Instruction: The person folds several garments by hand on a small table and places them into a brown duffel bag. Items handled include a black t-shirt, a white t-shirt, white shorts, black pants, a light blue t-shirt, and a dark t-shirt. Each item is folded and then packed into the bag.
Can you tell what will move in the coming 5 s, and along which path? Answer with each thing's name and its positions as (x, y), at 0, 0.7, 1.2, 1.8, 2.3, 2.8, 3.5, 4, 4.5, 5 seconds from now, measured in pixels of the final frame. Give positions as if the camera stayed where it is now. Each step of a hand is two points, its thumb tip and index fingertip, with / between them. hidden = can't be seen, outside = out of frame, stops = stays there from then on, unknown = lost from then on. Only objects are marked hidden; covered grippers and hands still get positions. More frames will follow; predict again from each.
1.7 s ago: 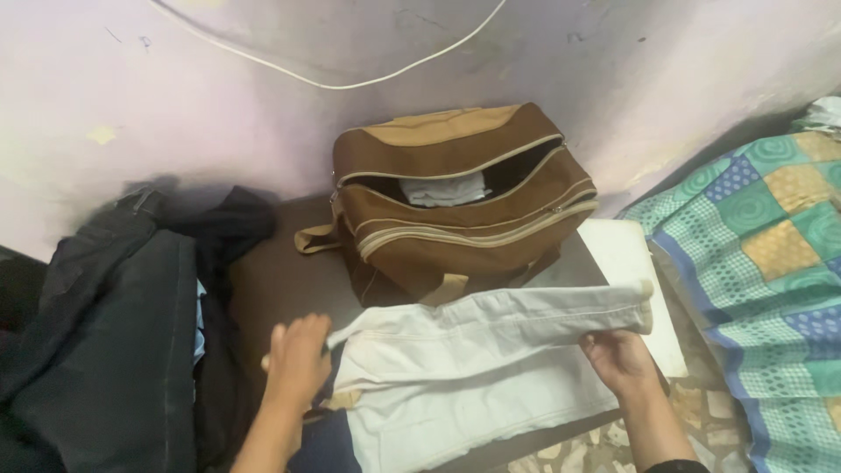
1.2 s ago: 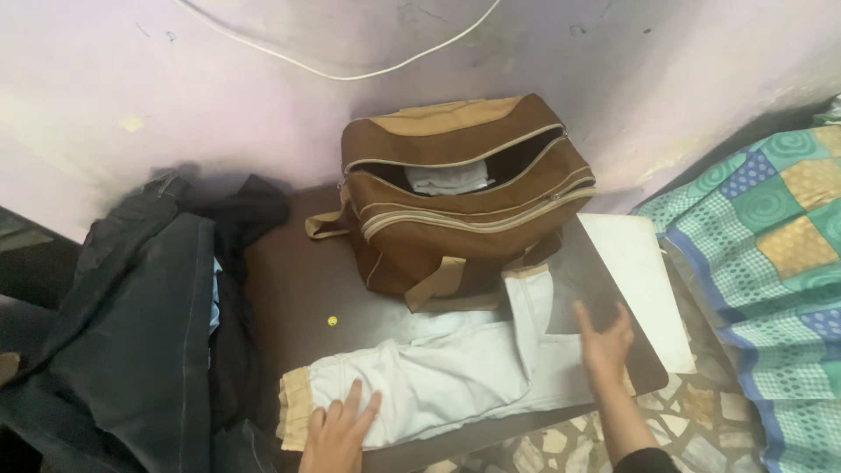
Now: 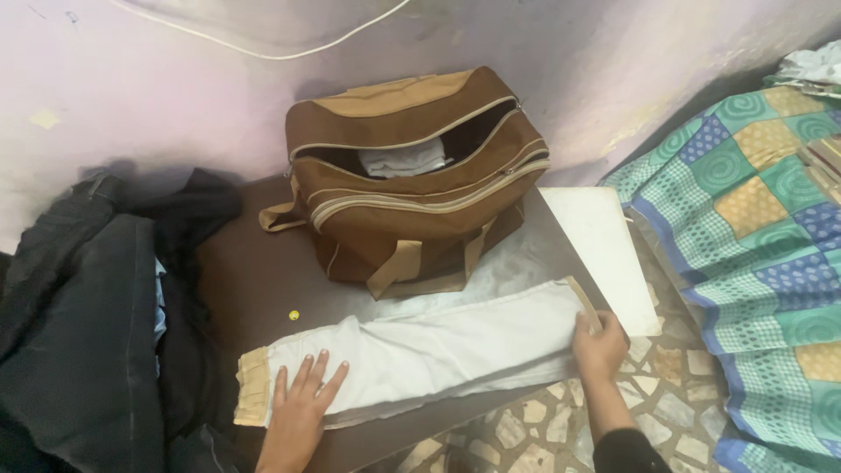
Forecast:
white pants with tan waistband: (420, 355) (414, 367) (367, 370) (338, 371) (321, 380) (346, 392) (367, 281) (474, 207) (454, 233) (412, 230)
brown duffel bag: (414, 184) (414, 184) (414, 184) (414, 184) (414, 184) (414, 184) (414, 184) (414, 184) (421, 181) (432, 178)
left hand: (310, 407)/(344, 364) (422, 392)/(405, 348) (409, 397)/(409, 354) (356, 353)/(385, 351) (309, 376)/(278, 355) (312, 398)/(300, 345) (321, 294)/(346, 264) (425, 201)/(395, 211) (315, 160)/(331, 156) (362, 208)/(359, 210)
right hand: (580, 315)/(595, 317) (552, 338)/(570, 326) (443, 355)/(443, 343) (417, 359)/(430, 331) (360, 375)/(360, 344) (374, 380)/(395, 354) (506, 241)/(421, 241) (499, 200)/(489, 204) (480, 207)/(463, 211) (428, 190)/(417, 199)

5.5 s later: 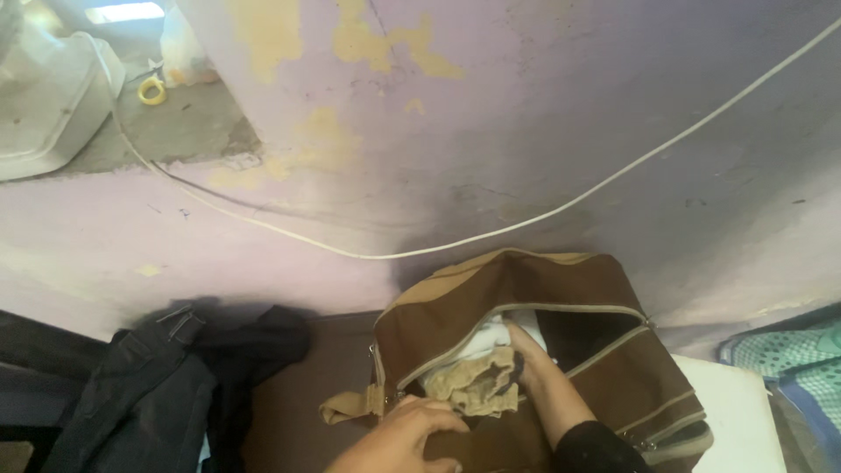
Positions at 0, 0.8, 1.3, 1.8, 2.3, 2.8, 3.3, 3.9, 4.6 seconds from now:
white pants with tan waistband: (476, 371) (514, 362) (479, 360) (446, 359) (415, 357) (422, 389) stops
black jeans: (142, 401) (142, 401) (142, 401) (142, 401) (142, 401) (142, 401) (142, 401) outside outside
brown duffel bag: (532, 361) (524, 373) (521, 355) (518, 363) (536, 399) (519, 409) stops
left hand: (454, 470)/(461, 429) (407, 350)/(411, 306) (459, 326)/(461, 317) (461, 323)/(467, 305) (393, 415)/(389, 385) outside/(246, 461) outside (33, 462)/(49, 430) outside
right hand: (491, 326)/(482, 328) (418, 371)/(435, 331) (391, 410)/(398, 361) (400, 390)/(407, 351) (415, 385)/(432, 344) (300, 471)/(308, 426) outside/(259, 421) (220, 459)/(236, 416) (215, 433)/(225, 404)

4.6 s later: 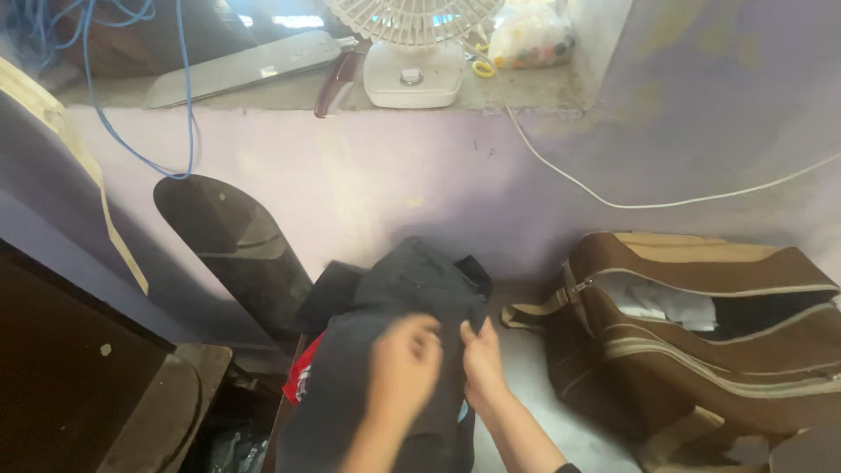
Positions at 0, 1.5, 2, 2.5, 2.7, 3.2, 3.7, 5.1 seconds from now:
black jeans: (388, 361) (516, 412) outside outside outside (602, 470) (573, 468) outside
left hand: (429, 340)/(431, 329) outside/(423, 434) outside/(427, 453) (500, 467)/(518, 422) (535, 472)/(543, 424) (553, 424)/(543, 404) (566, 443)/(548, 417) (528, 460)/(510, 447)
right hand: (465, 320)/(462, 308) (711, 372)/(704, 311) outside outside outside (835, 432)/outside outside outside

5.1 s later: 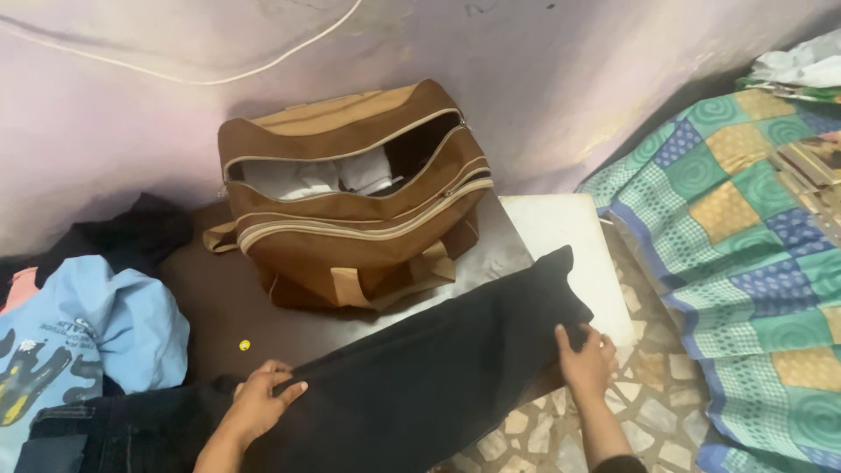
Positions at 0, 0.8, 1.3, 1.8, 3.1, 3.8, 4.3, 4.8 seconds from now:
black jeans: (374, 401) (357, 394) (360, 386) (366, 381) (352, 399) (364, 407) (384, 395) (342, 405)
left hand: (302, 386)/(291, 380) (436, 421)/(427, 358) (424, 423)/(431, 373) (446, 427)/(435, 368) (418, 402)/(406, 354) (285, 392)/(276, 380) (317, 364)/(300, 324) (380, 396)/(358, 351)
right hand: (558, 332)/(584, 327) (559, 318)/(589, 316) (583, 307)/(605, 310) (582, 300)/(598, 290) (503, 315)/(501, 269) (466, 324)/(498, 293) (502, 299)/(528, 286) (409, 374)/(418, 339)

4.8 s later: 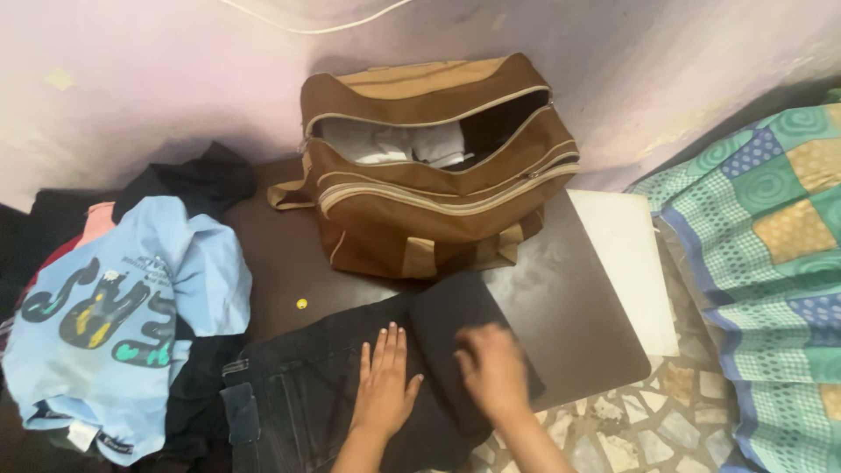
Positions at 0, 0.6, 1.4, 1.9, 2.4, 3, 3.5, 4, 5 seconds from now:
black jeans: (381, 381) (354, 400) (333, 410) (262, 396) (370, 295) (495, 224) (428, 196) (478, 177) (482, 146)
brown duffel bag: (436, 167) (436, 167) (436, 167) (436, 167) (436, 167) (428, 160) (443, 141) (448, 155) (450, 197)
left hand: (418, 377)/(399, 329) (367, 347)/(375, 339) (315, 378)/(295, 367) (164, 398)/(217, 366) (315, 285)/(347, 280) (397, 163)/(413, 121) (397, 79)/(400, 78) (413, 119)/(421, 116) (443, 219)/(418, 199)
right hand: (454, 358)/(465, 323) (408, 368)/(423, 321) (381, 357)/(370, 348) (276, 419)/(336, 317) (422, 309)/(417, 287) (545, 224)/(539, 228) (481, 170)/(472, 201) (500, 164)/(552, 167) (425, 187)/(428, 138)

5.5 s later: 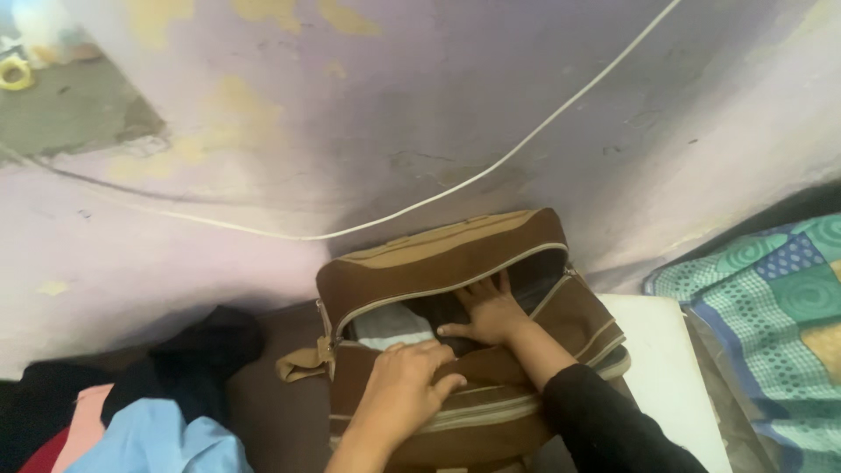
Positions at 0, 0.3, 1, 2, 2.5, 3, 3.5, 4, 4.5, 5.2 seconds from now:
black jeans: (499, 300) (487, 284) (534, 312) stops
light blue printed t-shirt: (158, 440) (158, 440) (158, 440) (233, 457) outside (275, 452) outside (248, 449) (220, 462) (284, 425)
brown duffel bag: (467, 335) (470, 338) (517, 332) stops
left hand: (461, 381)/(451, 360) (449, 370)/(440, 338) (313, 416)/(301, 393) outside outside outside outside outside outside outside/(108, 438)
right hand: (441, 335)/(451, 275) (439, 330)/(453, 267) (335, 429)/(326, 402) outside outside (272, 426)/(290, 413) (375, 463)/(398, 445) outside outside outside

